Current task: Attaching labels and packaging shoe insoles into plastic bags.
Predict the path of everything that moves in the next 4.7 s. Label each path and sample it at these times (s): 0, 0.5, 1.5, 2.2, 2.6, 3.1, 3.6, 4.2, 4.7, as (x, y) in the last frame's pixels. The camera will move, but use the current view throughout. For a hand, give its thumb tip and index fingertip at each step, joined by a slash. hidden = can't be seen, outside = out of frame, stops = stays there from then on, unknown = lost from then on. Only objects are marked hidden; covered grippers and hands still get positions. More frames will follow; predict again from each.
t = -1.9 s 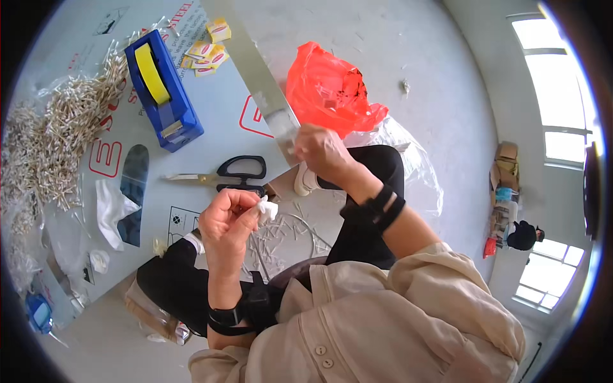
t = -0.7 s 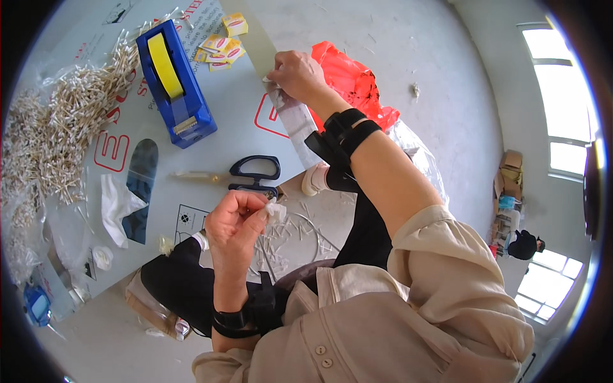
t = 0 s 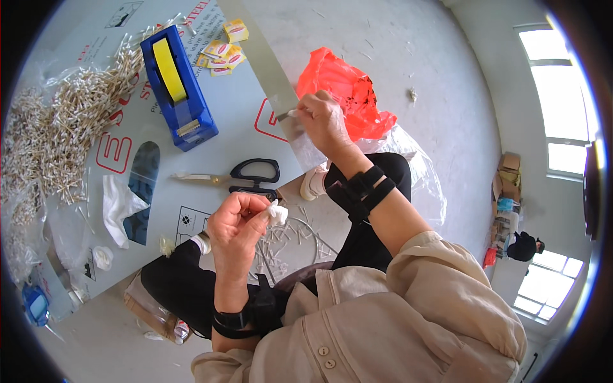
crumpled white tissue wad: (278, 214) (276, 213) (281, 228) (205, 280) (229, 292) (180, 328) (160, 333) (190, 332) (154, 332)
soiled white tissue piece: (293, 113) (278, 93) hidden (318, 209) (238, 306) (196, 333) (162, 332) (182, 324) (178, 330)
left hand: (266, 213)/(263, 210) (264, 212)/(262, 209) (266, 224)/(264, 221) (201, 281)/(195, 276) (221, 310)/(209, 296) (189, 321)/(179, 321) (163, 334)/(153, 336) (198, 341)/(184, 342) (185, 335)/(148, 339)
right hand: (300, 112)/(303, 107) (286, 90)/(286, 86) (304, 175)/(304, 175) (318, 207)/(318, 202) (225, 272)/(226, 266) (200, 346)/(176, 319) (170, 331)/(152, 324) (180, 309)/(174, 303) (182, 352)/(159, 329)

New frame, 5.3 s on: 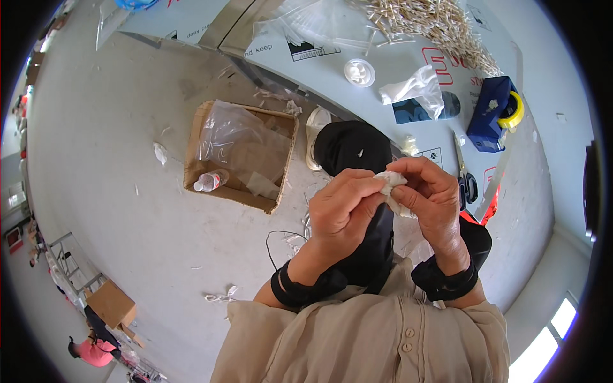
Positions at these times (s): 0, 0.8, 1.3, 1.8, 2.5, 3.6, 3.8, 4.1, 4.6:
crumpled white tissue wad: (390, 182) (411, 174) (417, 153) (414, 163) (318, 184) (315, 186) (306, 187) (304, 186) (305, 181)
soiled white tissue piece: (399, 201) (406, 175) (412, 155) (408, 163) (325, 198) (325, 196) (315, 197) (314, 196) (313, 191)
small clear plastic bag with barcode: hidden hidden (276, 139) (273, 141) (312, 141) (290, 139) (301, 139) (311, 144) (303, 159)
left hand: (380, 194)/(382, 183) (278, 141)/(279, 134) (279, 151)/(281, 147) (268, 143)/(264, 137) (316, 162)/(308, 160) (276, 149)/(275, 151) (288, 154)/(288, 155) (298, 160)/(301, 165) (295, 168)/(299, 174)
right hand: (395, 190)/(393, 169) (415, 177)/(415, 151) (421, 155)/(419, 135) (414, 160)/(406, 135) (328, 196)/(324, 178) (331, 190)/(325, 179) (320, 194)/(315, 179) (316, 193)/(313, 177) (321, 186)/(320, 177)

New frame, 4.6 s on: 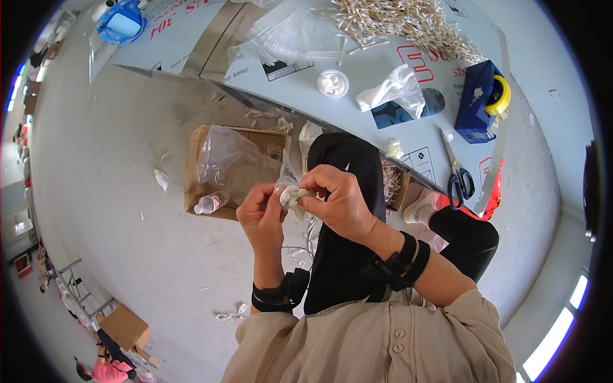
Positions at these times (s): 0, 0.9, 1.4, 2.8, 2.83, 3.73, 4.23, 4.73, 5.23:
crumpled white tissue wad: (292, 197) (267, 165) (250, 131) (248, 117) stops
soiled white tissue piece: (297, 207) (271, 167) (253, 130) hidden hidden hidden hidden hidden hidden
small clear plastic bag with barcode: (287, 176) (266, 159) (251, 130) (248, 117) stops
left hand: (278, 186)/(283, 191) (259, 166)/(260, 165) (241, 132)/(242, 132) (233, 126)/(232, 127) (231, 128)/(230, 128) (476, 292)/(504, 253) (254, 166)/(249, 158) (275, 130)/(272, 126) (268, 125)/(265, 123)
right hand: (305, 201)/(302, 192) (340, 200)/(343, 191) (367, 173)/(366, 165) (345, 157)/(348, 152) (346, 158)/(350, 153) (514, 250)/(479, 224) (501, 257)/(480, 235) (535, 239)/(526, 219) (541, 221)/(530, 210)

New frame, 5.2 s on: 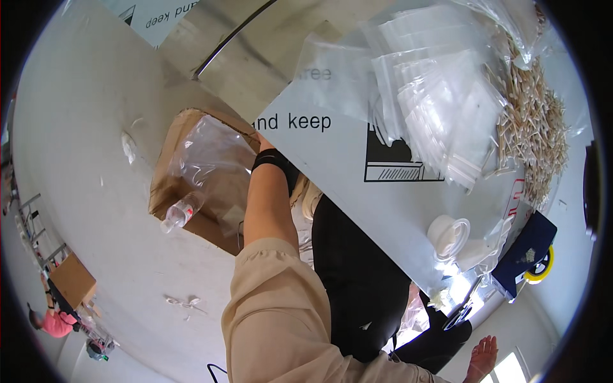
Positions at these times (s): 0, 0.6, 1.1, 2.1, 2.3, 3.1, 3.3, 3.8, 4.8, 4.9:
yellowish wad of tape: (440, 299) (440, 299) (440, 299) (440, 299) (440, 299) (440, 299) (440, 299) (440, 299) (422, 269) (421, 265)
left hand: (283, 130)/(280, 124) (263, 115)/(259, 112) (288, 129)/(288, 129) outside outside outside outside/(437, 380) (425, 297)/(430, 297) (419, 259)/(418, 260) (419, 253)/(419, 254)
right hand: (497, 349)/(495, 336) (502, 344)/(498, 334) (497, 349)/(494, 339) (459, 376)/(454, 364) outside/(459, 382) (457, 363)/(458, 364) (459, 372)/(453, 375) (455, 347)/(445, 356) (412, 304)/(404, 307) (410, 304)/(402, 307)

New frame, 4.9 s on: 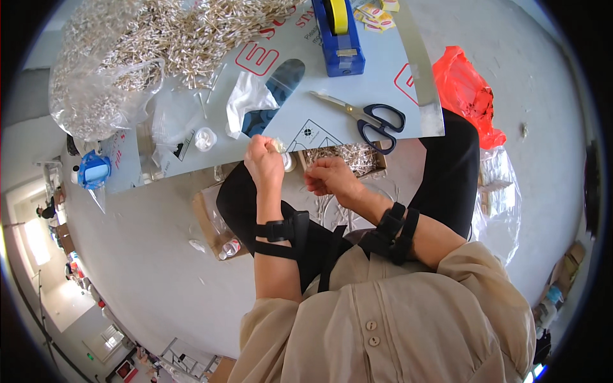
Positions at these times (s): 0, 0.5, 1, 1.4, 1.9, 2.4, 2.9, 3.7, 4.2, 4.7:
yellowish wad of tape: (276, 146) (279, 146) (277, 142) (277, 146) (232, 155) (262, 187) (263, 194) (255, 194) (252, 200) (232, 210)
left hand: (269, 143)/(268, 144) (280, 160)/(274, 143) (269, 146)/(270, 147) (273, 152)/(270, 155) (229, 159)/(229, 161) (256, 188)/(259, 189) (259, 194)/(263, 195) (252, 198)/(258, 195) (246, 202)/(252, 199) (232, 210)/(235, 203)
right hand: (308, 170)/(309, 177) (315, 170)/(316, 177) (316, 137)/(311, 152) (316, 136)/(311, 153) (315, 136)/(309, 153) (291, 177)/(277, 143) (302, 140)/(296, 151) (297, 172)/(281, 141) (316, 133)/(309, 143) (235, 208)/(231, 204)

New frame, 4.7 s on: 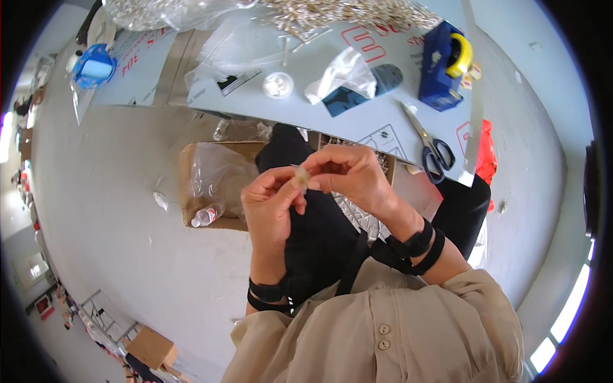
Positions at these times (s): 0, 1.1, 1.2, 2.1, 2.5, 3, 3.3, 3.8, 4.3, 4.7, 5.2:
crumpled white tissue wad: (222, 129) hidden hidden (293, 167) (367, 181) (388, 190) hidden hidden hidden hidden hidden
small clear plastic bag with barcode: (222, 129) hidden hidden (289, 175) (382, 191) (411, 202) (405, 197) (414, 202) (413, 201) stops
yellowish wad of tape: (302, 178) (403, 91) (394, 84) (311, 199) (378, 210) (400, 219) (401, 202) (410, 207) (408, 204) (403, 204) hidden
left hand: (298, 178)/(300, 171) (234, 138)/(229, 130) (232, 137)/(226, 128) (293, 225)/(292, 199) (365, 234)/(373, 221) (393, 198)/(388, 209) (400, 206)/(389, 216) (397, 205)/(388, 215) (405, 206)/(389, 212) (392, 199)/(387, 202) (385, 192)/(377, 200)
right hand: (313, 177)/(306, 171) (398, 75)/(408, 81) (390, 74)/(400, 78) (322, 188)/(316, 184) (390, 201)/(386, 198) (410, 206)/(409, 204) (408, 201)/(413, 199) (418, 209)/(419, 206) (418, 212)/(411, 195) (409, 209)/(413, 196) (410, 205)/(414, 187)

